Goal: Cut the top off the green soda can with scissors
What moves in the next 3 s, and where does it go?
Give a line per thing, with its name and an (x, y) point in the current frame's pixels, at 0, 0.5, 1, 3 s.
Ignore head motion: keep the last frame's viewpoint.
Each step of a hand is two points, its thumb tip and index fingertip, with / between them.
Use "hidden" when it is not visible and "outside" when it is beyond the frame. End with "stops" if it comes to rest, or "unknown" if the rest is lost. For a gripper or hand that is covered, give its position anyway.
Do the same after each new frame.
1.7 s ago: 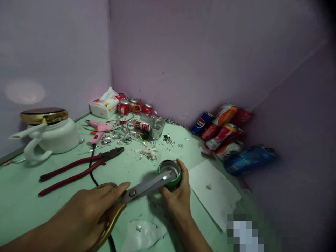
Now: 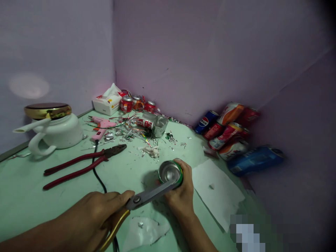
gold-handled scissors: (136, 200) (141, 229) (134, 191) hidden
left hand: (125, 210)/(133, 213) (125, 226)/(132, 231) (116, 199)/(135, 185) unknown

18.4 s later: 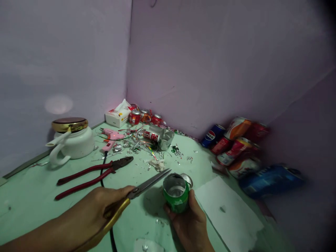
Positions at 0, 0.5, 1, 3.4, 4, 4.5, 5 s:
gold-handled scissors: (134, 192) (135, 193) (136, 198) (133, 191) (136, 201) (137, 202) (137, 196)
green soda can: (176, 193) (174, 193) (172, 196) (181, 196) (169, 208) (165, 212) (168, 207)
left hand: (125, 202)/(138, 195) (125, 204)/(139, 193) (128, 230)/(128, 229) (127, 202)/(141, 188) (122, 217)/(141, 197) (106, 234)/(137, 191) (118, 210)/(140, 184)
right hand: (187, 188)/(180, 181) (186, 188)/(180, 182) (180, 199)/(171, 187) (192, 185)/(180, 183) (183, 196)/(171, 194) (183, 203)/(169, 190) (184, 198)/(173, 192)

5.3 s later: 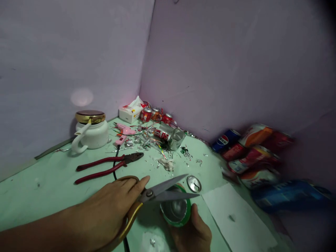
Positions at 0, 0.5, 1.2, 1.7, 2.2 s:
gold-handled scissors: (149, 194) (147, 192) (139, 168) (144, 184) (148, 195)
green soda can: (176, 206) (176, 207) (185, 197) (184, 192) (185, 195)
left hand: (130, 204)/(150, 179) (126, 204)/(148, 182) (132, 180)/(141, 165) (131, 192)/(145, 179) (141, 223)/(134, 230)
right hand: (193, 202)/(180, 187) (193, 201)/(179, 188) (201, 192)/(185, 186) (198, 188)/(188, 182) (197, 197)/(185, 185)

